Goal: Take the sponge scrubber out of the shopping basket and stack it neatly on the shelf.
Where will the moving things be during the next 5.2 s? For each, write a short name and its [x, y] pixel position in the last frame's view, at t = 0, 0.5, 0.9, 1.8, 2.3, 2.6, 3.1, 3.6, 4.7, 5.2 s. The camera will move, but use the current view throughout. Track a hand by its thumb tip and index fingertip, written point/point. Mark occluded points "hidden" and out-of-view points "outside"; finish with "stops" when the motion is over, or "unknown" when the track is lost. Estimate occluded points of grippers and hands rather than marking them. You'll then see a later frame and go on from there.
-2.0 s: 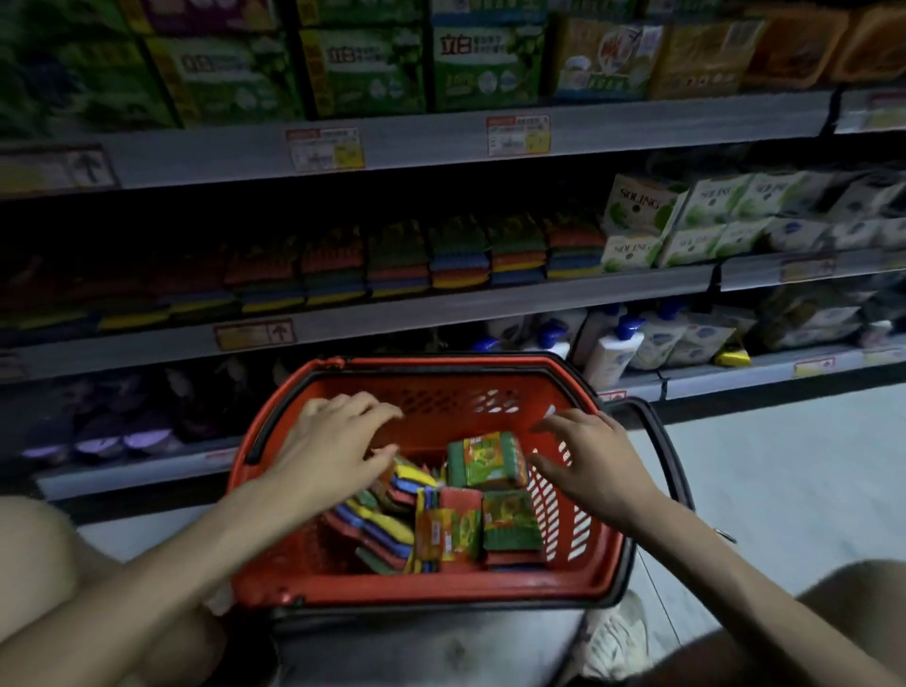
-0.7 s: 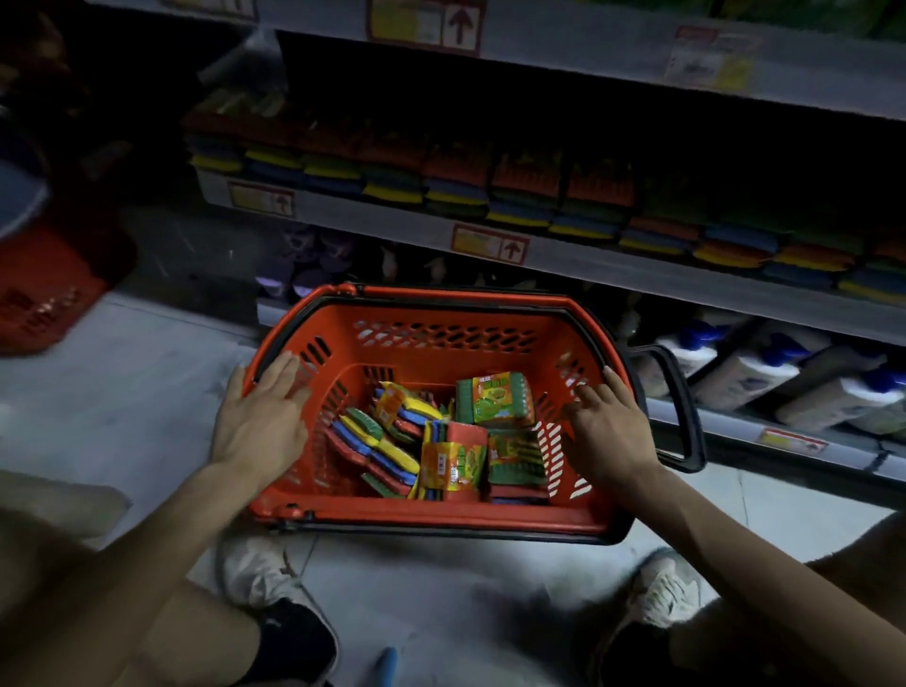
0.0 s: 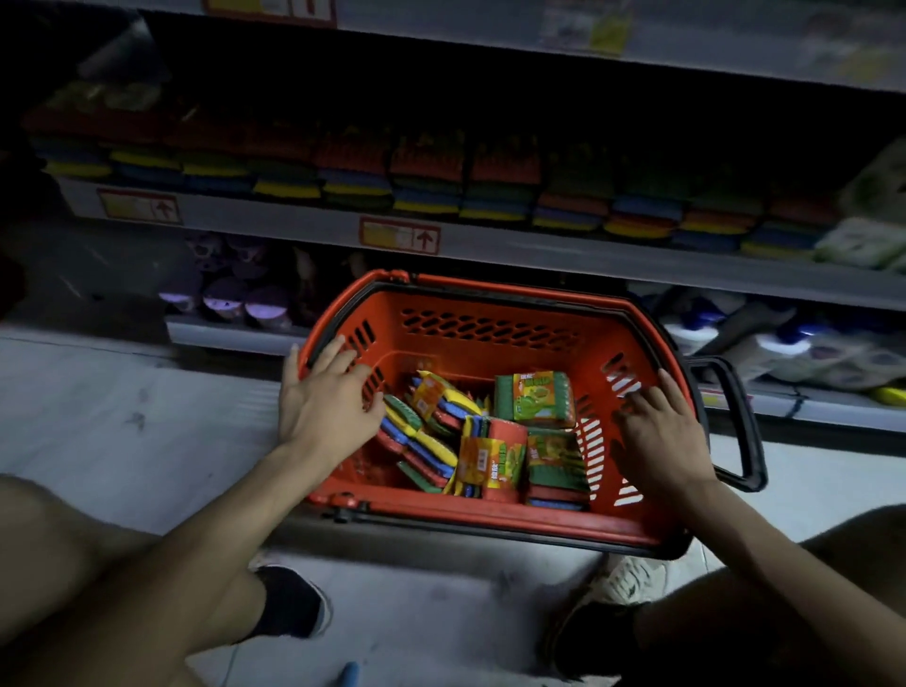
red shopping basket: [493, 414] [533, 428] [552, 423] stops
green-topped sponge scrubber pack: [534, 398] [534, 398] [534, 398] [565, 415] [554, 369] [544, 335] [536, 298] [565, 306] [623, 278] [625, 304]
green-topped sponge scrubber pack: [556, 466] [556, 466] [556, 466] [571, 492] [562, 438] [595, 405] [666, 352] [657, 390] [717, 441] [714, 451]
left hand: [380, 389]/[364, 371] [416, 431]/[403, 425] [509, 420]/[499, 399] [584, 437]/[585, 378] [567, 404]/[589, 327] [597, 379]/[561, 293] [572, 311]/[524, 234] [629, 321]/[585, 249] [700, 257]/[676, 217] [768, 248]/[740, 235]
right hand: [629, 449]/[632, 433] [680, 483]/[677, 459] [688, 469]/[680, 458] [594, 468]/[631, 462] [588, 456]/[611, 408] [609, 437]/[638, 373] [659, 340]/[689, 276] [734, 273]/[706, 303] [816, 321]/[790, 256] [857, 316]/[833, 271]

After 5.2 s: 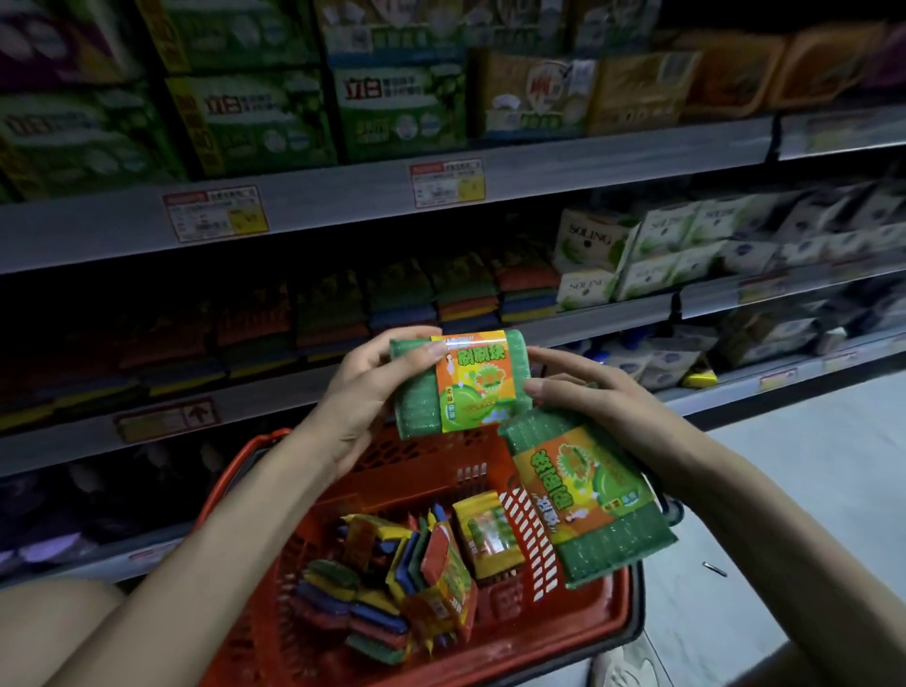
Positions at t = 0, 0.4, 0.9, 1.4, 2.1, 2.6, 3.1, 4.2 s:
green-topped sponge scrubber pack: [462, 381] [487, 340] [529, 263] [535, 245] [553, 241] [548, 237] [539, 240] [537, 240]
green-topped sponge scrubber pack: [587, 489] [613, 435] [599, 425] [592, 384] [588, 371] [579, 346] stops
left hand: [447, 353]/[444, 336] [463, 338]/[459, 318] [525, 263]/[482, 281] [515, 276]/[504, 285] [514, 283]/[517, 261] [507, 301]/[518, 254] [514, 294]/[514, 257] [504, 288]/[506, 263]
right hand: [533, 389]/[515, 349] [574, 339]/[553, 314] [578, 327]/[561, 299] [591, 294]/[578, 269] [573, 294]/[583, 250] [580, 269]/[585, 233] [573, 260]/[582, 232] [577, 259]/[583, 234]

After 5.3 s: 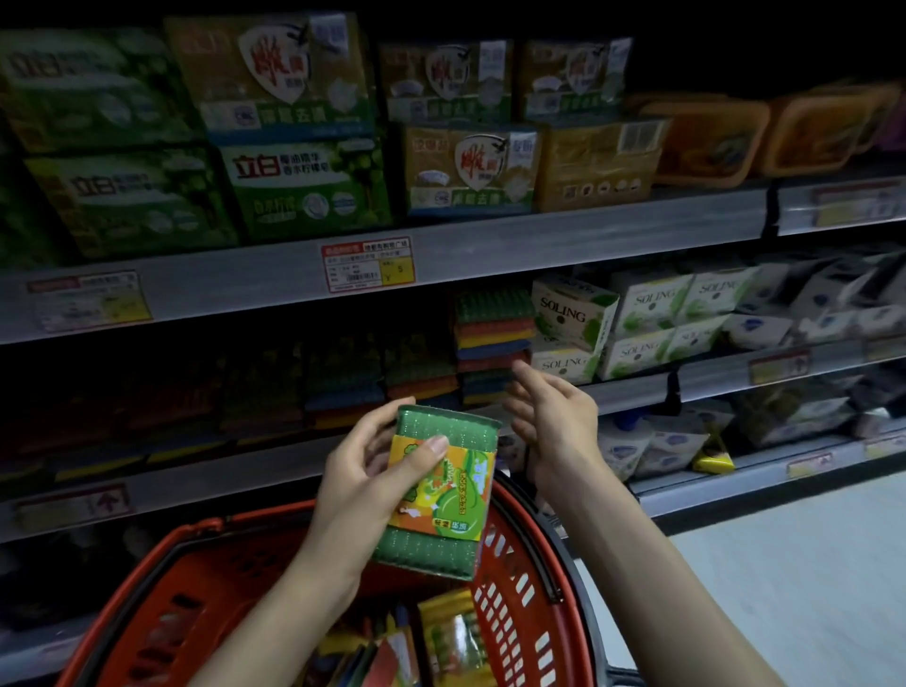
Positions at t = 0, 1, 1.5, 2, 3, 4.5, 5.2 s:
green-topped sponge scrubber pack: [439, 490] [416, 482] [414, 486] [430, 452] [420, 464] [406, 333] [415, 335]
left hand: [453, 445]/[422, 403] [423, 438]/[401, 396] [412, 444]/[396, 400] [419, 420]/[381, 382] [380, 504]/[360, 449] [377, 403]/[356, 354] [389, 392]/[376, 349]
right hand: [513, 363]/[516, 376] [507, 360]/[508, 366] [535, 357]/[496, 378] [464, 440]/[451, 427] [470, 460]/[497, 381] [437, 423]/[448, 344] [431, 401]/[456, 335]

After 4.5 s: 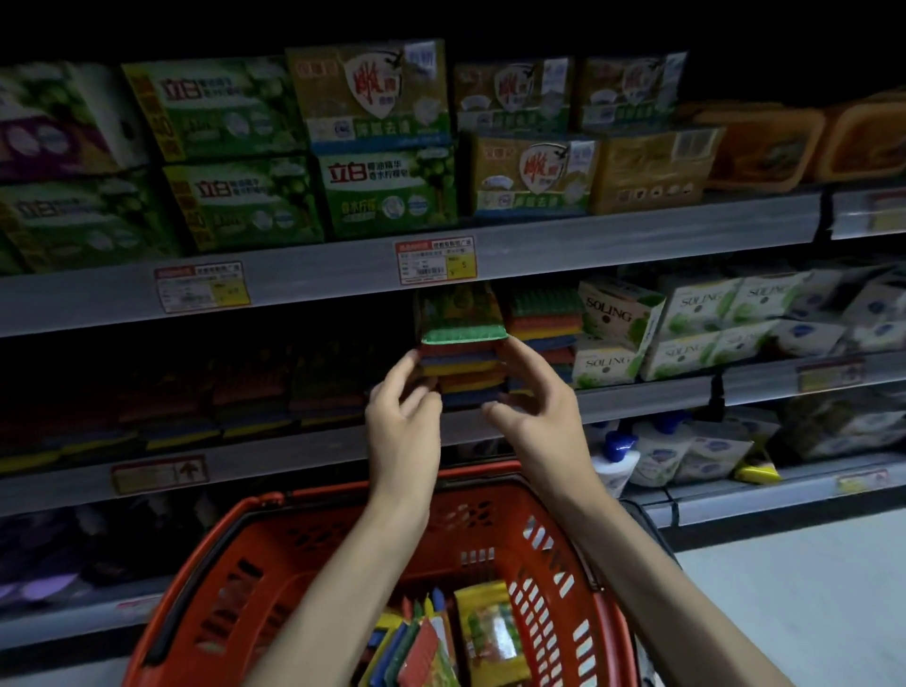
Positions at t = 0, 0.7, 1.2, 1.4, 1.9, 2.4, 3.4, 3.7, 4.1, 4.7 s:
red shopping basket: [385, 620] [385, 620] [385, 620] [385, 620] [385, 620] [385, 620] [385, 620] [385, 620] outside [393, 685]
red-topped sponge scrubber pack: [411, 656] [411, 656] [411, 656] [411, 656] [411, 656] [411, 656] [411, 656] [411, 656] [411, 656] outside
left hand: [435, 388]/[417, 344] [445, 379]/[433, 340] [440, 374]/[432, 339] [438, 371]/[425, 339] [441, 384]/[423, 350] [441, 384]/[425, 351] [358, 587]/[364, 514] [284, 674]/[297, 592] outside outside
right hand: [491, 408]/[502, 336] [484, 389]/[508, 330] [482, 387]/[502, 330] [486, 388]/[501, 336] [545, 367]/[593, 338] [548, 367]/[595, 332] [441, 598]/[467, 502] [466, 677]/[488, 584] outside/[475, 652] outside/[405, 638]

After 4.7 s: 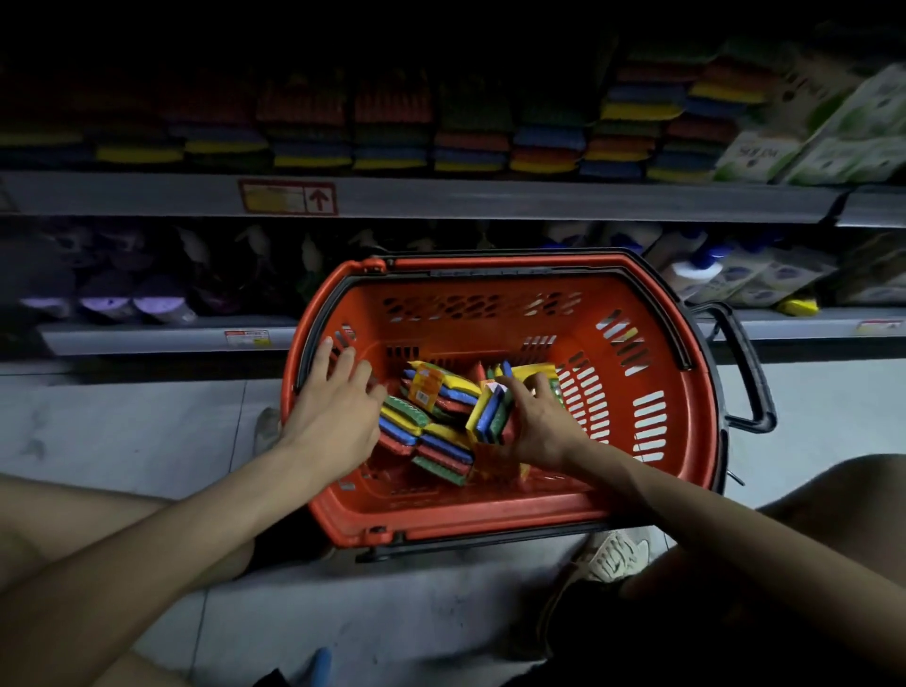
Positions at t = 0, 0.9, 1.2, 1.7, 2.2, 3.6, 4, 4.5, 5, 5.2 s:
red shopping basket: [503, 401] [504, 379] stops
red-topped sponge scrubber pack: [498, 421] [444, 347] [404, 348] [396, 341] [392, 284] [481, 361] [487, 322] [490, 201] [516, 164] [539, 144]
green-topped multicolour sponge scrubber pack: [443, 453] [443, 453] [443, 453] [454, 429] [487, 329] [591, 380] [614, 365] [650, 367] [612, 363] [618, 345]
left hand: [373, 414]/[369, 386] [456, 391]/[433, 310] [412, 345]/[380, 329] [408, 339]/[374, 325] [391, 271]/[385, 281] [490, 330]/[477, 321] [500, 289]/[480, 288] [493, 202]/[454, 199] [494, 176]/[477, 181] [512, 178]/[490, 174]
right hand: [486, 453]/[502, 377] [467, 316]/[457, 336] [453, 388]/[465, 382] [463, 456]/[468, 416] [526, 317]/[514, 303] [584, 310]/[556, 331] [577, 280]/[569, 294] [605, 277]/[590, 266] [562, 273]/[555, 217] [573, 259]/[573, 199]

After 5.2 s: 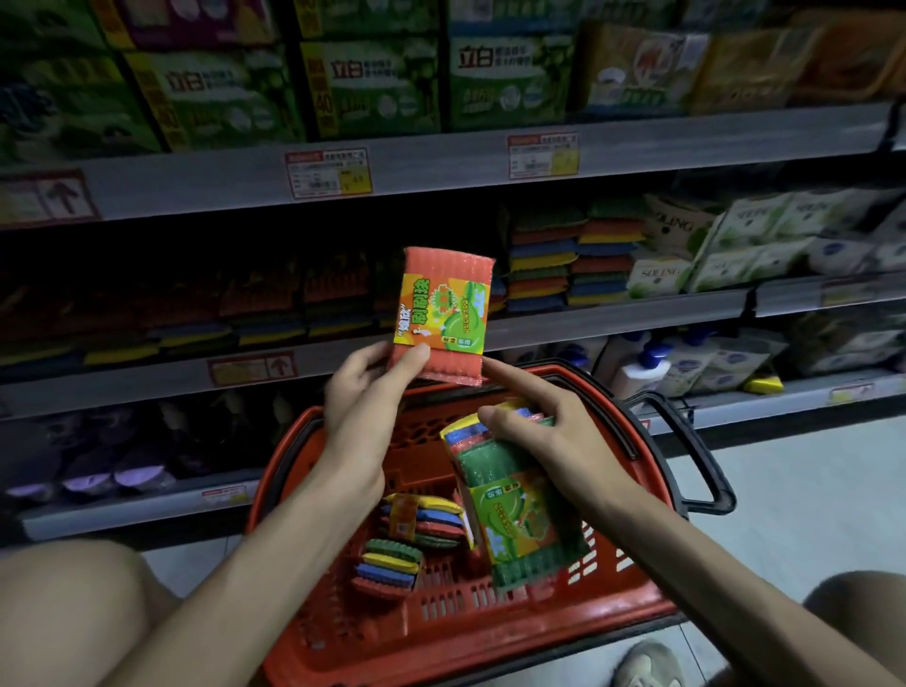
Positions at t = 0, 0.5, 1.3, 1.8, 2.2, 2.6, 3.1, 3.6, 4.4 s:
red-topped sponge scrubber pack: [443, 314] [439, 281] [465, 238] stops
green-topped multicolour sponge scrubber pack: [515, 503] [492, 454] [495, 361] [500, 342] [499, 341] [503, 341] [510, 344] [494, 368] [423, 344]
left hand: [423, 347]/[409, 340] [426, 320]/[413, 327] [437, 290]/[438, 254] [450, 270]/[440, 255] [449, 268]/[440, 256] [450, 269]/[436, 263] [442, 282]/[434, 268] [447, 322]/[445, 311] [403, 322]/[389, 325]
right hand: [482, 411]/[476, 358] [475, 373]/[482, 305] [480, 301]/[495, 250] [487, 275]/[510, 237] [483, 275]/[508, 236] [487, 276]/[510, 238] [498, 276]/[513, 243] [504, 282]/[488, 289] [473, 345]/[484, 329]

